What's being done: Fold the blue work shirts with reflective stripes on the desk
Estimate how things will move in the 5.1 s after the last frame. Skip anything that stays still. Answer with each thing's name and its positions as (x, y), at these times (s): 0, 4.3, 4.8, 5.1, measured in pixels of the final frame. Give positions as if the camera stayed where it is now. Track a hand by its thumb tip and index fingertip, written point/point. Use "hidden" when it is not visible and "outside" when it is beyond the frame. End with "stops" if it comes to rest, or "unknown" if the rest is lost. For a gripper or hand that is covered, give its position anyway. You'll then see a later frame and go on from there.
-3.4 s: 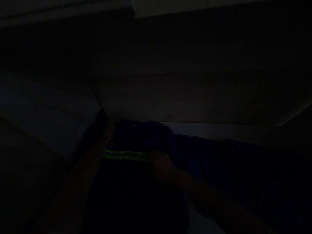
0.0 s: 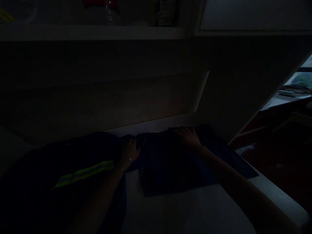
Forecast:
navy striped work shirt with white collar label: (190, 161) (80, 200) (74, 192) (74, 192)
left hand: (140, 147)/(136, 139) (60, 168)/(61, 163) (82, 165)/(85, 164) (140, 166)/(141, 158)
right hand: (181, 137)/(176, 133) (105, 165)/(104, 162) (144, 152)/(144, 147) (160, 137)/(159, 131)

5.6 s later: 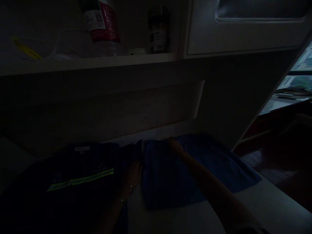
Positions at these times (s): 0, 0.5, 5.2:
lighter blue work shirt with thin reflective stripe: (193, 170) (199, 178) (74, 205)
left hand: (140, 166)/(141, 161) (161, 186)/(167, 169) (54, 170)/(51, 159)
right hand: (169, 144)/(167, 141) outside (116, 154)/(117, 146)

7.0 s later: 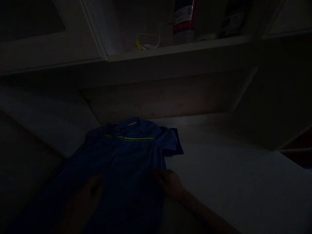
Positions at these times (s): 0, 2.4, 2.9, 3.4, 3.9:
lighter blue work shirt with thin reflective stripe: (119, 179) (113, 189) (145, 194) (181, 200) (186, 199)
right hand: (157, 175)/(158, 183) (178, 140)/(175, 137) unknown

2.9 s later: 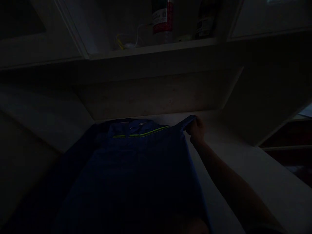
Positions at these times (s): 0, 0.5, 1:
lighter blue work shirt with thin reflective stripe: (131, 182) (163, 187) (168, 187)

